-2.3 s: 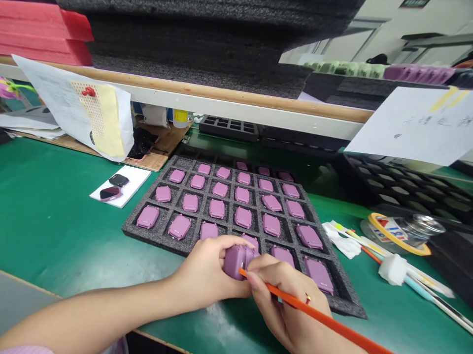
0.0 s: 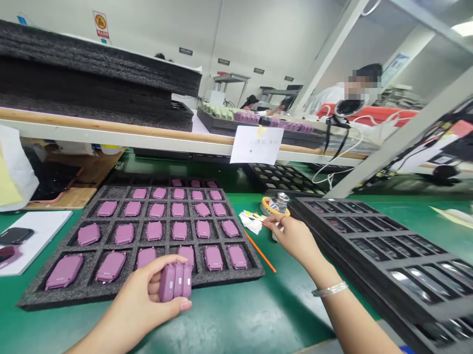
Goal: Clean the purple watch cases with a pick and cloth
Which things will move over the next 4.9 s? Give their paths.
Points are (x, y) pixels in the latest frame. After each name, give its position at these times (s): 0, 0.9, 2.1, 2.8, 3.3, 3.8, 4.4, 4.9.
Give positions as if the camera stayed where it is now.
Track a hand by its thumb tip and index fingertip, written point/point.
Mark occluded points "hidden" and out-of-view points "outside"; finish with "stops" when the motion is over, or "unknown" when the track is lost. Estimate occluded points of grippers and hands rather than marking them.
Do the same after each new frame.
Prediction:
white folded cleaning pad: (276, 232) (282, 196) (159, 300) (163, 293) (163, 295) (161, 287) (173, 286) (172, 281)
left hand: (190, 301)/(187, 263) (189, 302)/(186, 263) (192, 311)/(191, 269) (191, 306)/(191, 270) (191, 308)/(191, 267) (189, 306)/(188, 268) (196, 307)/(190, 269) (193, 306)/(189, 265)
right hand: (266, 223)/(269, 222) (283, 194)/(286, 191) (178, 285)/(168, 299) (180, 281)/(171, 295) (182, 279)/(173, 292) (177, 279)/(169, 290) (188, 277)/(180, 290) (184, 274)/(177, 284)

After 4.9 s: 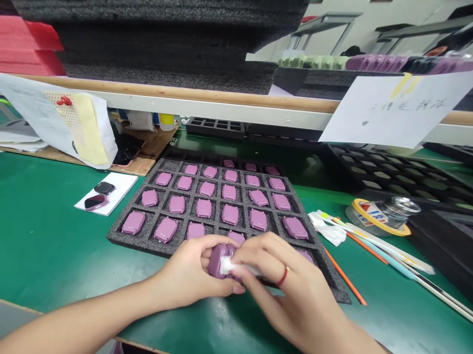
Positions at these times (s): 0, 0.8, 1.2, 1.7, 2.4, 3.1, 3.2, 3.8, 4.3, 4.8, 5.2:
stack of purple watch cases: (221, 261) (225, 265) (226, 261) (227, 265) (219, 261) (228, 271) (229, 267) (225, 268) (226, 260) (228, 276) (228, 278)
white cloth: (327, 228) (327, 228) (327, 228) (287, 233) (217, 274) (226, 254) (247, 239) (237, 266) (264, 289) (260, 301) (260, 301)
white folded cleaning pad: (228, 265) (231, 247) (361, 248) (377, 257) stops
left hand: (244, 295)/(239, 250) (245, 295)/(236, 250) (242, 295)/(235, 248) (244, 305)/(237, 252) (242, 304)/(236, 254) (244, 303)/(239, 252) (246, 303)/(239, 253) (249, 308)/(236, 253) (249, 299)/(236, 241) (262, 313)/(245, 263) (264, 343)/(250, 265)
right hand: (240, 260)/(231, 268) (239, 248)/(230, 252) (357, 235)/(366, 248) (284, 231)/(287, 230) (227, 262)/(220, 270) (240, 244)/(233, 256) (242, 239)/(235, 242) (241, 258)/(234, 265) (258, 284)/(246, 261) (211, 285)/(217, 228) (210, 291)/(221, 218)

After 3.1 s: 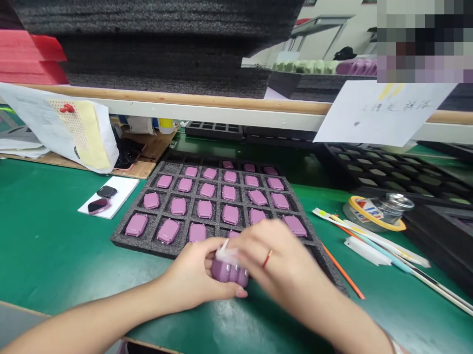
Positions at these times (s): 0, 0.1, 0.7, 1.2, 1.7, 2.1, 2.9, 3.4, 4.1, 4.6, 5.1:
stack of purple watch cases: (230, 270) (231, 266) (227, 267) (228, 259) (229, 274) (230, 276) (232, 277) (240, 277) (238, 281) (230, 285) (230, 287)
white cloth: (228, 253) (247, 238) (238, 264) (265, 286) (267, 308) stops
left hand: (246, 300)/(240, 252) (248, 300)/(240, 253) (250, 305)/(237, 253) (251, 295)/(237, 241) (263, 306)/(246, 262) (265, 336)/(250, 263) (261, 337)/(249, 260) (258, 320)/(252, 262) (253, 297)/(250, 270) (263, 322)/(253, 288) (255, 316)/(251, 270)
right hand: (240, 243)/(234, 255) (242, 238)/(235, 241) (241, 257)/(235, 264) (259, 282)/(247, 260) (213, 283)/(219, 228) (213, 289)/(222, 219) (214, 290)/(227, 219) (218, 296)/(236, 218) (221, 292)/(238, 225) (228, 294)/(229, 253) (215, 314)/(215, 244)

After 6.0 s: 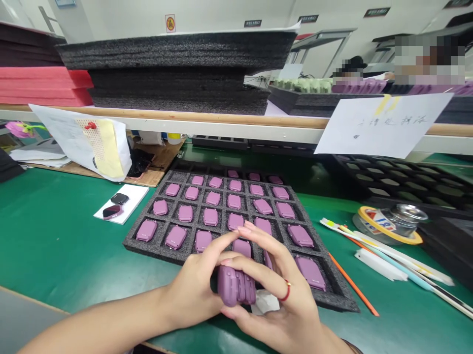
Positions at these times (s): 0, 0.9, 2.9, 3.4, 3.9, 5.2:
stack of purple watch cases: (236, 286) (227, 272) (216, 247) (216, 246) (221, 253) (225, 274)
long orange pick: (354, 285) (354, 285) hidden hidden hidden (375, 297)
orange pick: (356, 242) (356, 242) (356, 242) (356, 242) (356, 242) (379, 213)
left hand: (250, 302)/(240, 231) (250, 308)/(247, 253) (228, 246)/(226, 234) (228, 245)/(225, 232) (241, 259)/(235, 241) (245, 297)/(248, 257)
right hand: (227, 295)/(228, 262) (237, 293)/(233, 260) unknown

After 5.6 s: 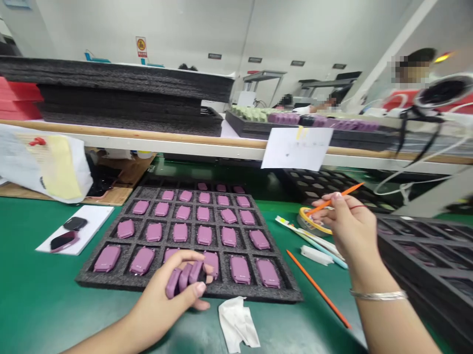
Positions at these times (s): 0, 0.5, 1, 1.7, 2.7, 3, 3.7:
stack of purple watch cases: (185, 277) (184, 282) (184, 277) (188, 288) stops
orange pick: (335, 199) (378, 207) (352, 213) (229, 250) (226, 262) (229, 271) (232, 278)
left hand: (207, 279)/(203, 260) (190, 250)/(197, 255) (206, 277)/(206, 272) (204, 306)/(207, 280) (207, 301)/(201, 281) (206, 303)/(200, 281) (204, 306)/(200, 280)
right hand: (331, 185)/(318, 197) (349, 201)/(350, 200) (344, 203)/(335, 216) (217, 264)/(213, 280) (205, 276)/(205, 287) (203, 280)/(202, 292) (204, 283)/(206, 297)

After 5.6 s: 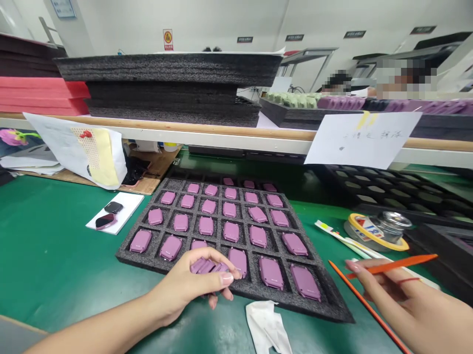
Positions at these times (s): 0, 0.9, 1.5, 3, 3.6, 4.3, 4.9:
stack of purple watch cases: (210, 269) (220, 297) (226, 302) (217, 282) (216, 281) (218, 283) (219, 286)
orange pick: (392, 265) (359, 323) stops
left hand: (241, 275)/(233, 273) (238, 278)/(241, 293) (258, 307)/(242, 301) (241, 304)/(232, 278) (241, 301)/(230, 277) (241, 303)/(227, 279) (240, 305)/(227, 281)
right hand: (346, 268)/(365, 285) (246, 306)/(228, 289) (245, 308)/(242, 312) (239, 277)/(231, 282) (239, 273)/(230, 278) (241, 271)/(234, 276) (240, 271)/(234, 278)

